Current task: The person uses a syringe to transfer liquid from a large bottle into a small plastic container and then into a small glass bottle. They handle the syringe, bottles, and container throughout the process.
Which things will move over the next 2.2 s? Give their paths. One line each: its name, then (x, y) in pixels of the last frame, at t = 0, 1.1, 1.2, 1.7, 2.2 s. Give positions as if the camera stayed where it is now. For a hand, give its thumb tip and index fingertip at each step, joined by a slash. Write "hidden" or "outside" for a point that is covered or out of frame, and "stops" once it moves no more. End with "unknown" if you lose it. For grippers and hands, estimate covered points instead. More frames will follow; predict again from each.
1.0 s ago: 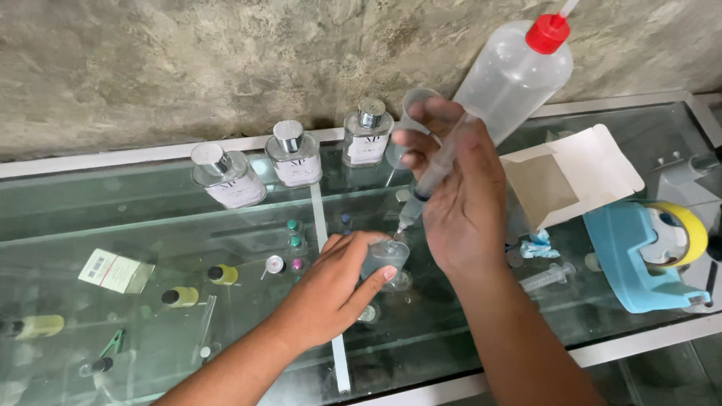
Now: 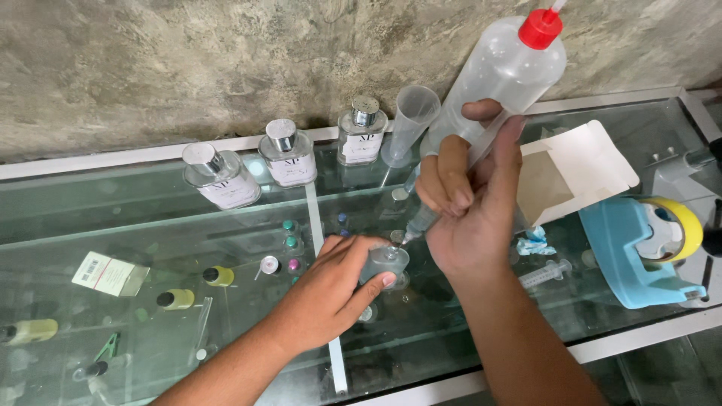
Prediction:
clear plastic syringe: (443, 192) (459, 193) (459, 193) (442, 172) (456, 176)
right hand: (518, 132)/(465, 122) (549, 115)/(516, 120) (550, 114)/(513, 117) (486, 124)/(505, 69) (509, 123)/(512, 79)

